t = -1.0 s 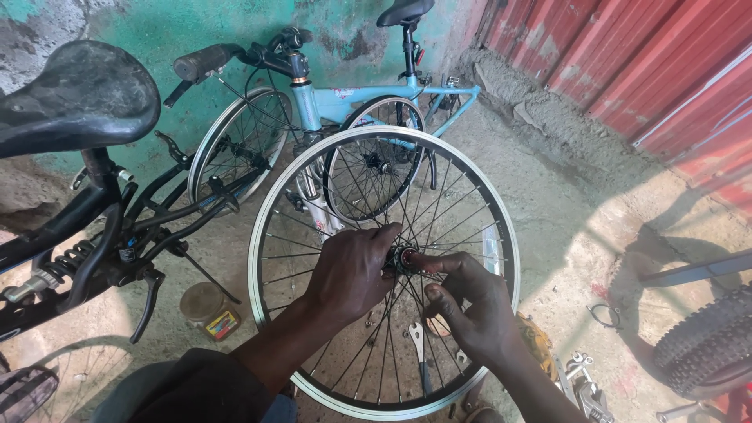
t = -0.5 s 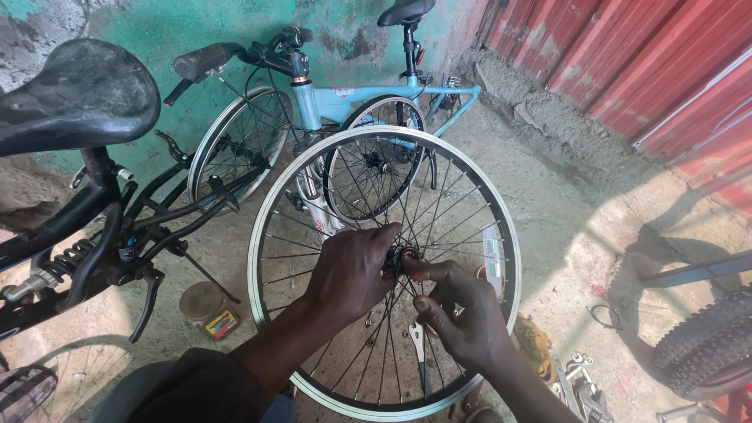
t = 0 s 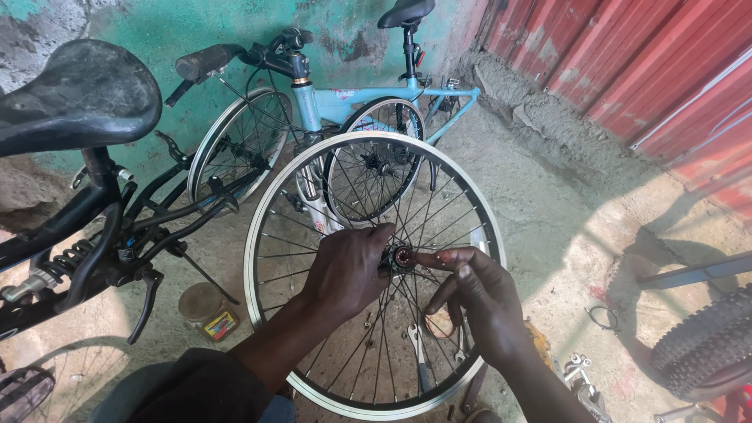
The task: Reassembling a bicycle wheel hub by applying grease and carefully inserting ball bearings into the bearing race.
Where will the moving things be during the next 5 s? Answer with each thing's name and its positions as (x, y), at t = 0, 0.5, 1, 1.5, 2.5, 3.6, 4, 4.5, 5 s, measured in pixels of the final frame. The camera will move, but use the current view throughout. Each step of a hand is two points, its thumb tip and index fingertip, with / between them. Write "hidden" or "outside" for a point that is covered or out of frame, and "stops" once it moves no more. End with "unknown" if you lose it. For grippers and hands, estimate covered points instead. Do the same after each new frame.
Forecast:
silver-rimmed bicycle wheel with white reflector: (380, 270) (369, 270) (380, 263) (374, 218) (395, 226) (396, 238) (395, 244) (404, 246) (402, 246)
left hand: (380, 273)/(386, 232) (374, 273)/(380, 236) (394, 258)/(375, 223) (390, 220)/(402, 233) (398, 235)/(416, 247) (418, 247)/(419, 276) (415, 254)/(420, 275) (419, 255)/(429, 272) (415, 257)/(423, 279)
right hand: (458, 264)/(440, 261) (464, 265)/(455, 255) (631, 238)/(607, 227) (616, 231)/(592, 227) (642, 245)/(621, 230) (487, 297)/(486, 288) (480, 299)/(479, 282) (494, 296)/(491, 289) (485, 310)/(484, 285)

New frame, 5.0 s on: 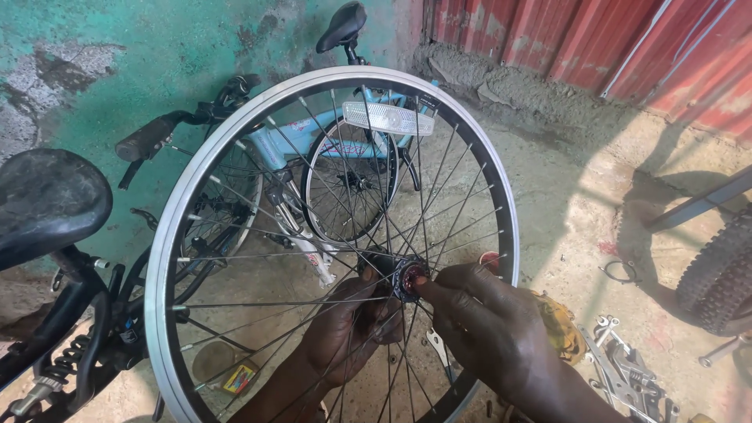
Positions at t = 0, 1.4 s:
silver-rimmed bicycle wheel with white reflector: (353, 264) (350, 281)
left hand: (369, 271)/(380, 291) (362, 301)/(351, 256)
right hand: (435, 309)/(424, 286) (464, 252)/(459, 241)

